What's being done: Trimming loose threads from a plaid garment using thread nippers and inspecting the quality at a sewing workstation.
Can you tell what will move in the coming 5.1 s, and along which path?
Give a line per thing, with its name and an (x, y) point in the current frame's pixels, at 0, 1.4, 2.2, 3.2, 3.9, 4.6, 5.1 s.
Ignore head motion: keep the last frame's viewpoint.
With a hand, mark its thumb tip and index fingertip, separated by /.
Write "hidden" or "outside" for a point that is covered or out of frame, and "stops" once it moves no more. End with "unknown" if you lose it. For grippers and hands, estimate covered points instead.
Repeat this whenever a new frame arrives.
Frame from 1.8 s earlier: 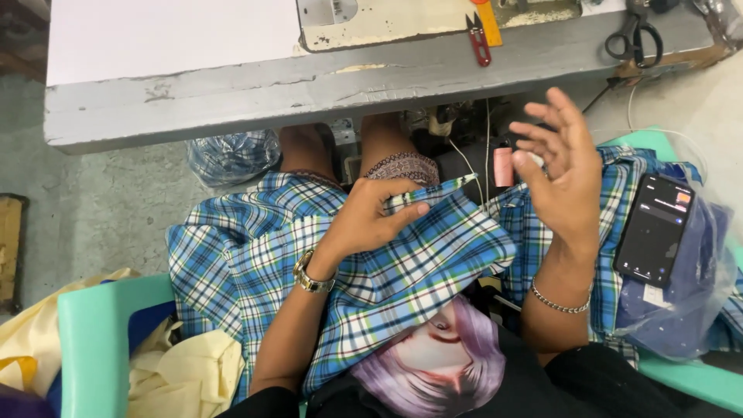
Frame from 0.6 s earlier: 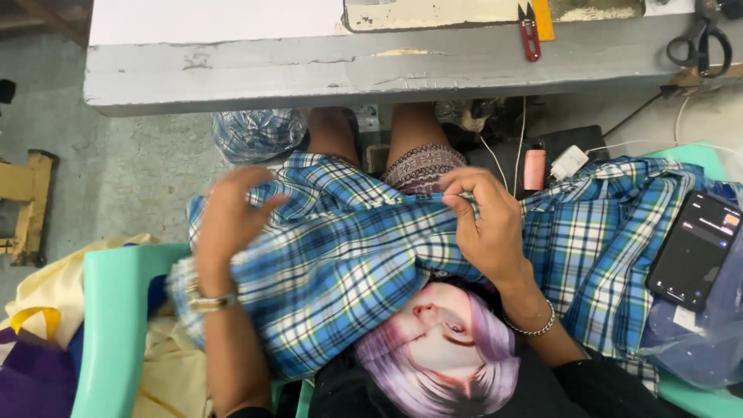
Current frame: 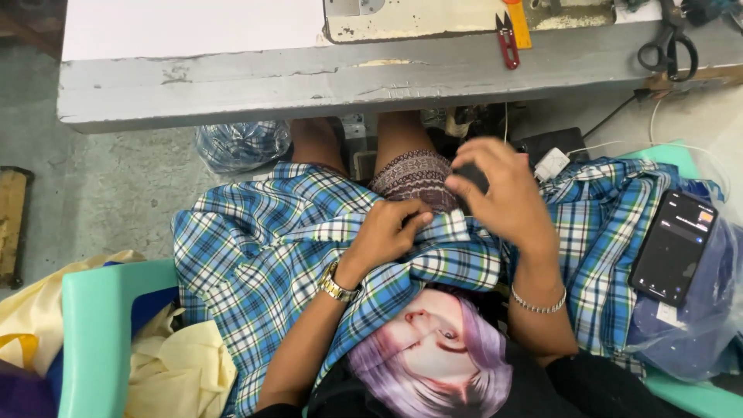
blue plaid shirt: (319, 261) (310, 250) (302, 256) (302, 253) (323, 244) (338, 243) (337, 246)
red thread nippers: (507, 41) outside outside hidden hidden hidden outside
black smartphone: (673, 246) (673, 246) (676, 247) (742, 70) (740, 18) outside (724, 21)
left hand: (433, 218)/(432, 221) (425, 231)/(416, 240) (423, 233)/(412, 241) (425, 233)/(413, 242) (436, 218)/(427, 224) (465, 193)/(464, 195) (465, 198)/(465, 200)
right hand: (447, 180)/(455, 169) outside (645, 213)/outside (706, 47)/outside outside (629, 45)/(706, 26) (688, 46)/outside

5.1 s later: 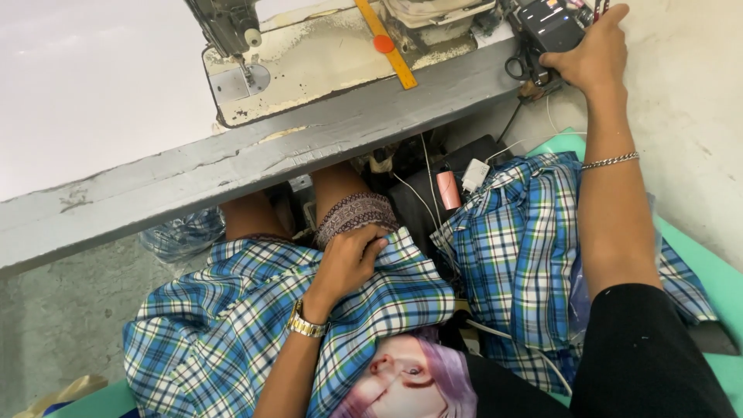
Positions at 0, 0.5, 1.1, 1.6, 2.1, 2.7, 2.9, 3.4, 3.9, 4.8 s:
blue plaid shirt: (273, 325) (271, 326) (299, 301) (325, 310) (309, 322) (292, 338) (278, 346) (270, 349) stops
red thread nippers: (600, 9) (603, 8) (392, 206) (418, 191) (393, 234) (401, 212) (400, 215) (404, 236) (401, 240) (399, 239)
left hand: (386, 241)/(388, 242) (381, 236)/(383, 233) (391, 216)/(387, 235) (299, 277)/(285, 285) (236, 257)/(231, 244) (387, 254)/(384, 252) (377, 258)/(379, 255) (370, 264)/(378, 257) (375, 267)/(381, 257) (374, 267)/(384, 267)
right hand: (539, 56)/(602, 18) (541, 47)/(601, 5) (388, 236)/(393, 207) (418, 216)/(421, 200) (398, 255)/(382, 234) (387, 241)/(404, 221) (407, 238)/(410, 228) (400, 253)/(404, 229) stops

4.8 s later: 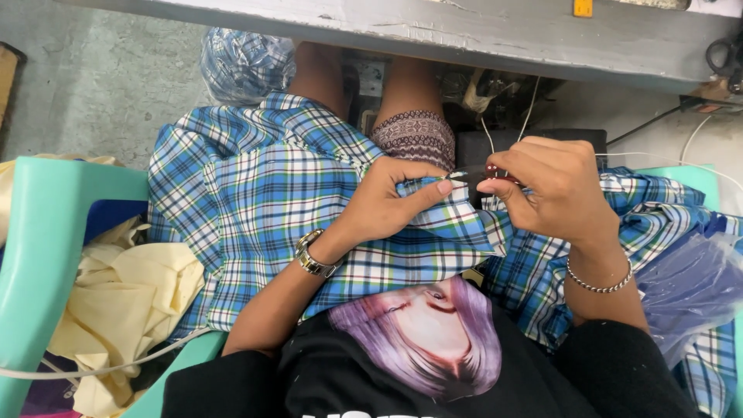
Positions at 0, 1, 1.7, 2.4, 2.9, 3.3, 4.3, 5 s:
red thread nippers: (489, 173) (482, 175) (480, 175) (473, 178) stops
right hand: (477, 185)/(492, 168) (473, 182)/(482, 171) (471, 183)/(479, 171) (456, 187)/(462, 164) (460, 188)/(468, 167) stops

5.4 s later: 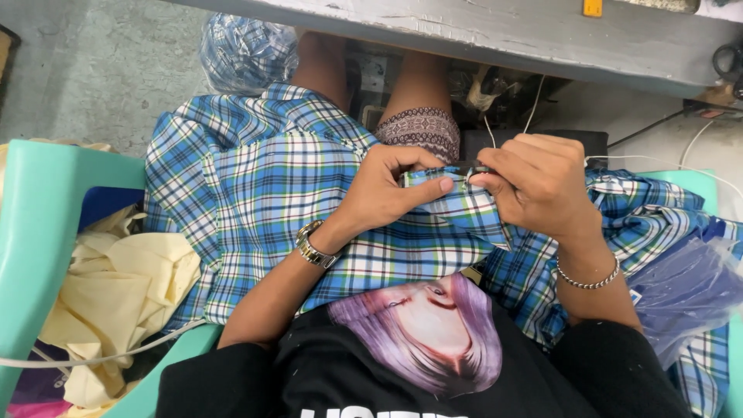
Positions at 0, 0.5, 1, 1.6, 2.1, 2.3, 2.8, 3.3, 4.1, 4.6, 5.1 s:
red thread nippers: (482, 171) (479, 171) (483, 174) (475, 174) (471, 176) (477, 172) (476, 173) (476, 174) (471, 173) (469, 175) (465, 179)
left hand: (452, 181)/(453, 177) (454, 185)/(455, 183) (456, 185)/(458, 181) (459, 192)/(455, 188) (460, 196)/(455, 192) (454, 190)/(452, 178) (454, 196)/(454, 182) (456, 196)/(457, 179) (461, 198)/(454, 187) (460, 199)/(448, 186) (463, 204)/(449, 188)
right hand: (471, 179)/(479, 164) (471, 178)/(477, 168) (469, 181)/(475, 163) (467, 180)/(471, 167) (464, 181)/(468, 169) (471, 178)/(475, 168) (466, 185)/(469, 166) (467, 184)/(470, 166) (465, 181)/(469, 168) (460, 182)/(468, 168) (458, 189)/(462, 171)

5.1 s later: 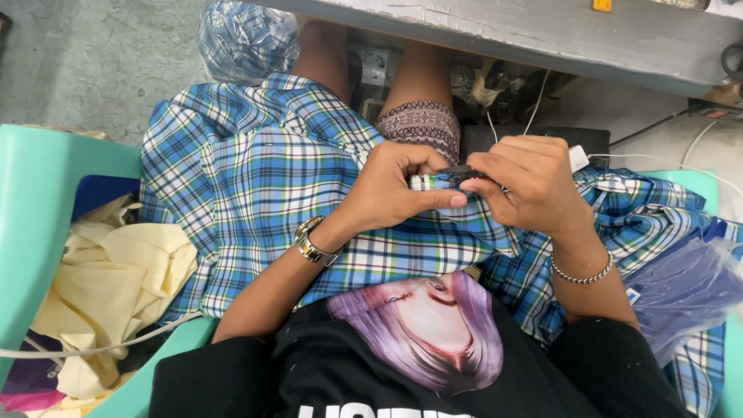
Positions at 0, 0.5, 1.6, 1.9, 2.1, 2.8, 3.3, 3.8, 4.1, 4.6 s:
left hand: (466, 200)/(452, 183) (449, 192)/(445, 177) (460, 195)/(455, 182) (457, 195)/(449, 184) (459, 199)/(447, 185) (458, 197)/(451, 184) (458, 198)/(449, 185) (450, 189)/(442, 180) (449, 185)/(447, 175) (453, 191)/(454, 176)
right hand: (462, 185)/(466, 166) (466, 179)/(473, 165) (461, 181)/(468, 166) (461, 184)/(470, 164) (461, 184)/(467, 164) (461, 180)/(468, 167) (457, 180)/(465, 168) (471, 177)/(477, 166) (467, 177)/(463, 149) (461, 178)/(465, 155)

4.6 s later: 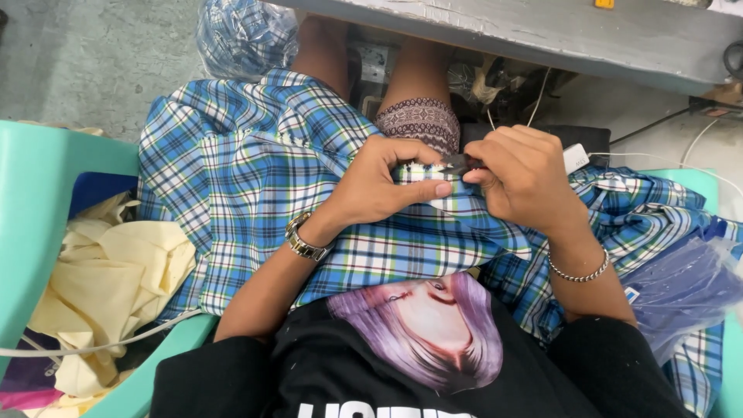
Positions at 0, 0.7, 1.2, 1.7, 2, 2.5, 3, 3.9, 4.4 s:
blue plaid shirt: (302, 195) (303, 195) (302, 195) (301, 194) (301, 194) (304, 194) (303, 194) (313, 206) (311, 207)
left hand: (453, 190)/(454, 174) (456, 193)/(452, 176) (456, 192)/(451, 176) (456, 187)/(449, 175) (460, 188)/(452, 180) (447, 185)/(448, 167) (443, 179)/(442, 162) (435, 176)/(430, 162) (429, 166)/(427, 156)
right hand: (462, 176)/(465, 153) (460, 180)/(460, 157) (456, 179)/(463, 161) (460, 178)/(463, 160) (454, 180)/(459, 165) (465, 176)/(471, 165) (468, 177)/(475, 166) (470, 169)/(478, 156) (470, 162)/(480, 151)

